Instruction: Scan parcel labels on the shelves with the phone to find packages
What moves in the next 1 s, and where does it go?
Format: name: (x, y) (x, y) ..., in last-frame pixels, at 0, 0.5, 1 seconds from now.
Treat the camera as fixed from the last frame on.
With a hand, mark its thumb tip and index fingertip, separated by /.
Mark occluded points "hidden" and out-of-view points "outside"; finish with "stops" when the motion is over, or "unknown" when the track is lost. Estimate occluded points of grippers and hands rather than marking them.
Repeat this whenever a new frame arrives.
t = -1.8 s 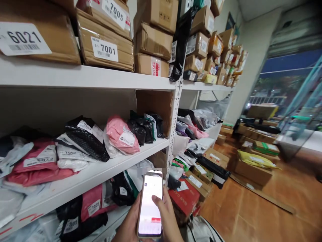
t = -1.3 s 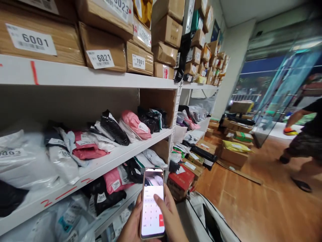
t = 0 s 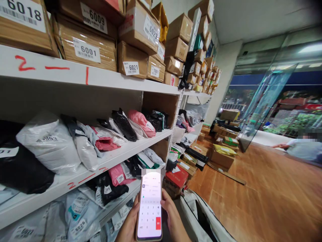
smartphone: (150, 205) (153, 203) (154, 200)
left hand: (139, 206)/(143, 190) (142, 206)/(145, 189) (145, 225)/(143, 189)

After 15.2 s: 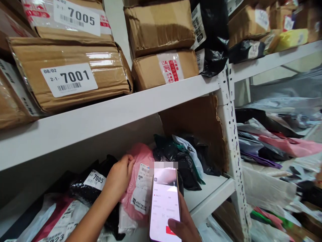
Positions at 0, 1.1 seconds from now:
left hand: (134, 162)/(134, 163) (129, 196)/(141, 183)
right hand: (173, 220)/(169, 185) (172, 227)/(167, 188)

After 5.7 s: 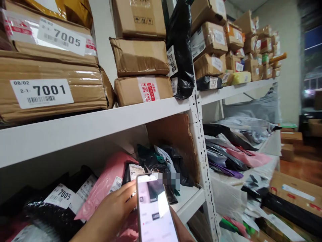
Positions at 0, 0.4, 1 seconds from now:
left hand: (133, 203)/(146, 195) (137, 200)/(143, 203) (138, 201)/(143, 204)

